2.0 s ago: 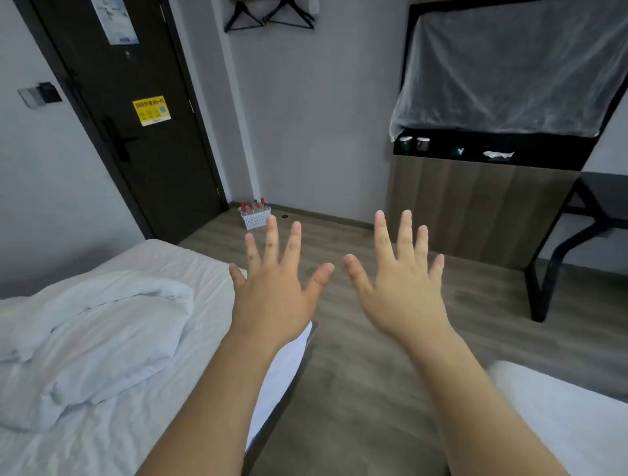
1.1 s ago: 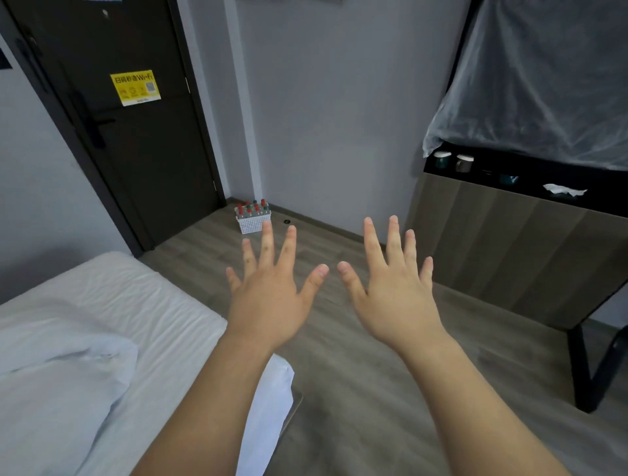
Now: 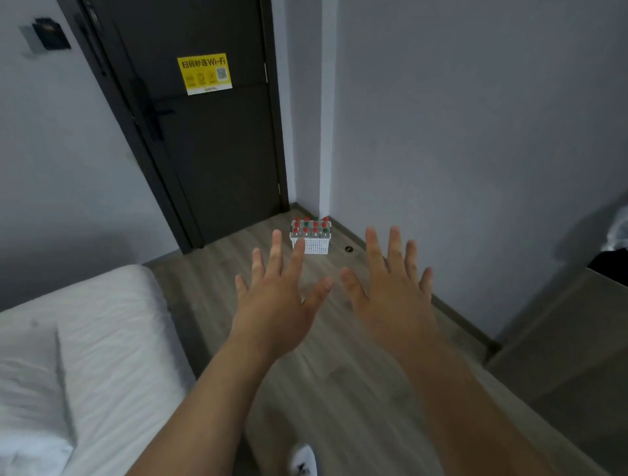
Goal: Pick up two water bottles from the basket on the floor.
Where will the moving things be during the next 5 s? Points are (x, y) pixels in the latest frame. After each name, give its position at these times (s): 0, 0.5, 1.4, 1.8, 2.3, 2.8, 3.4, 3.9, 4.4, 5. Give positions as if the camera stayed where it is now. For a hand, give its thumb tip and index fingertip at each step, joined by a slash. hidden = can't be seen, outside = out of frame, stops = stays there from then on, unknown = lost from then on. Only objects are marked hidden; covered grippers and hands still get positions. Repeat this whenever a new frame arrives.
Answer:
left hand: (329, 276)/(300, 235) (303, 166)/(287, 149) (298, 108)/(285, 100) (291, 112)/(283, 107) (299, 126)/(294, 121) (311, 180)/(308, 171) (315, 220)/(312, 211) (317, 229)/(317, 218) (316, 233)/(317, 230) (317, 225)/(317, 223)
right hand: (347, 266)/(372, 226) (306, 163)/(327, 143) (302, 107)/(312, 96) (297, 106)/(307, 102) (303, 118)/(314, 115) (316, 174)/(323, 168) (321, 214)/(326, 207) (320, 227)/(323, 218) (324, 233)/(325, 232) (322, 227)/(322, 226)

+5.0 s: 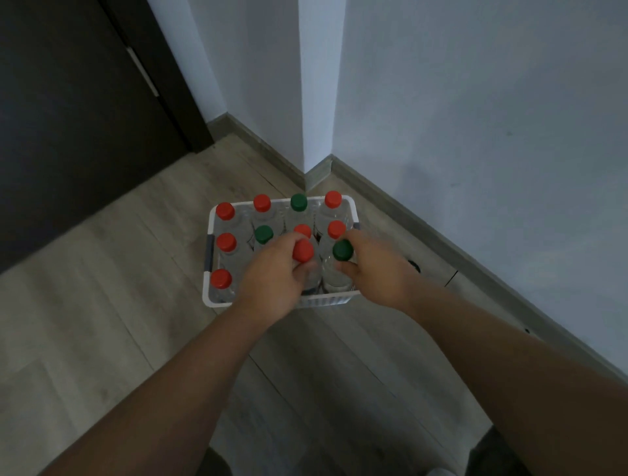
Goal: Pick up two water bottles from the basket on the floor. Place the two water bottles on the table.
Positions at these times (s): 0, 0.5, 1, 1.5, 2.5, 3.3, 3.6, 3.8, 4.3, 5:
red-capped water bottle: (308, 269) (302, 256) (302, 258) (301, 265) (266, 229) (283, 268) (295, 283) (299, 298) hidden hidden
green-capped water bottle: (338, 268) (341, 245) (343, 251) (348, 255) (342, 215) (351, 221) (353, 232) (393, 207) hidden hidden
left hand: (314, 260)/(311, 251) (312, 221)/(302, 214) (309, 223)/(299, 213) (331, 282)/(317, 235) (303, 251)/(278, 219) (267, 292)/(263, 249) (254, 317)/(266, 263) (236, 355)/(256, 267) unknown
right hand: (337, 263)/(336, 251) (334, 213)/(333, 201) (335, 213)/(332, 205) (325, 290)/(320, 234) (307, 242)/(318, 216) (375, 235)/(377, 207) (377, 246)/(377, 210) (426, 223)/(436, 183) unknown

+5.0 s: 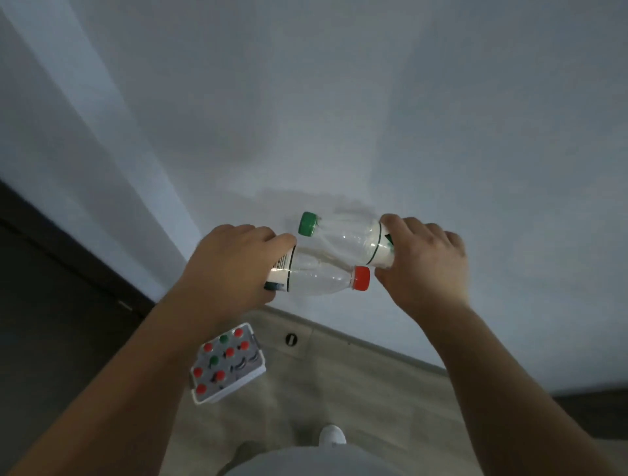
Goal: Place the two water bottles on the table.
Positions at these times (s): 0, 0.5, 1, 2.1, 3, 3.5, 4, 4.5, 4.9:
red-capped water bottle: (299, 272) (393, 273) (542, 468) hidden hidden hidden hidden hidden hidden
green-capped water bottle: (365, 241) (480, 280) outside hidden hidden hidden hidden hidden hidden
left hand: (269, 291)/(284, 252) (346, 274)/(385, 244) (465, 418)/(551, 421) unknown
right hand: (389, 266)/(390, 230) (481, 305)/(513, 279) outside unknown

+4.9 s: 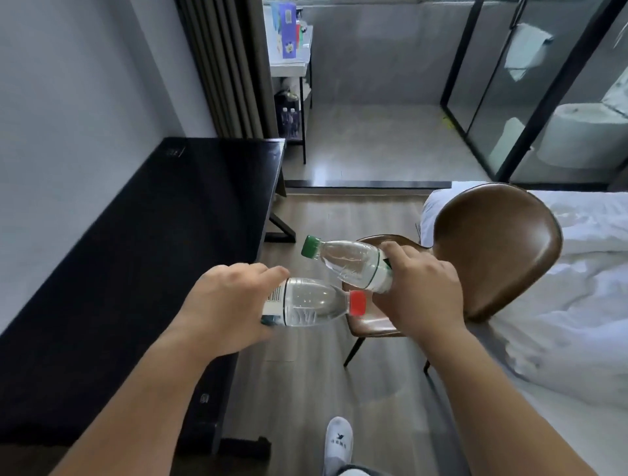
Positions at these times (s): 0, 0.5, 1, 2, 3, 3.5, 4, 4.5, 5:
red-capped water bottle: (295, 302) (287, 202) (249, 155) (197, 158) (236, 187) (232, 165) (227, 173) (230, 177) (236, 173)
green-capped water bottle: (366, 266) (332, 177) (286, 135) (195, 143) (225, 172) (243, 147) (240, 157) stops
left hand: (264, 335)/(275, 287) (267, 223)/(273, 193) (235, 172)/(238, 150) (202, 169)/(186, 155) (242, 199)/(230, 186) (244, 170)/(232, 164) (239, 174)/(226, 171) (245, 176)/(227, 178) (252, 169)/(222, 173)
right hand: (383, 291)/(385, 257) (343, 189)/(344, 166) (294, 143)/(291, 122) (212, 144)/(196, 129) (238, 176)/(227, 163) (246, 161)/(239, 151) (244, 171)/(235, 161) (247, 172)/(235, 166) (250, 168)/(233, 158)

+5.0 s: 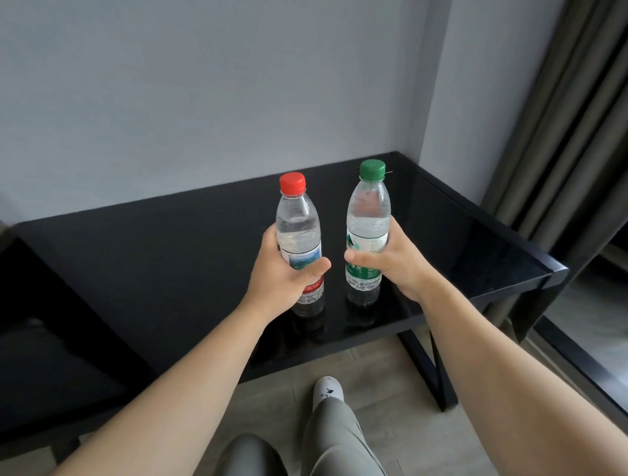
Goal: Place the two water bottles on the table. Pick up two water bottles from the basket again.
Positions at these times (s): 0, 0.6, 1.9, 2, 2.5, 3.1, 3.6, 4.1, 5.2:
red-capped water bottle: (300, 241) (300, 220) (373, 190) (380, 186) (405, 171) (423, 162) (427, 161) (429, 174) (429, 174)
green-capped water bottle: (367, 230) (362, 232) (422, 196) (430, 192) (458, 177) (467, 168) (468, 167) (463, 180) (463, 180)
left hand: (332, 260)/(295, 223) (324, 263)/(319, 181) (385, 216)/(393, 155) (392, 214)/(400, 153) (410, 193)/(427, 143) (425, 180)/(440, 139) (434, 176)/(446, 136) (426, 172)/(461, 113) (202, 335)/(161, 279)
right hand: (341, 256)/(356, 217) (341, 242)/(350, 170) (413, 208)/(417, 162) (421, 203)/(424, 157) (452, 189)/(455, 149) (462, 178)/(464, 140) (461, 178)/(464, 138) (463, 175)/(475, 117) (260, 308)/(290, 243)

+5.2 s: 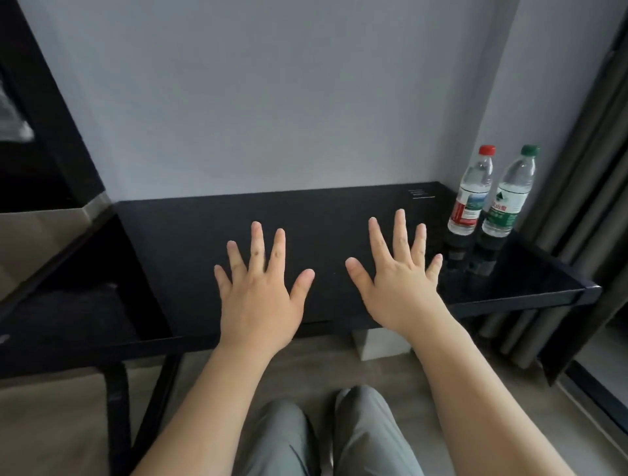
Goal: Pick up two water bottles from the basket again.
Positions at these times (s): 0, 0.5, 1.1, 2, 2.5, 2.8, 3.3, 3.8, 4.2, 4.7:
left hand: (309, 269)/(279, 230) (280, 246)/(255, 220) (204, 142)/(174, 128) outside unknown
right hand: (351, 258)/(374, 217) (302, 245)/(318, 216) (221, 144)/(235, 130) outside outside outside unknown

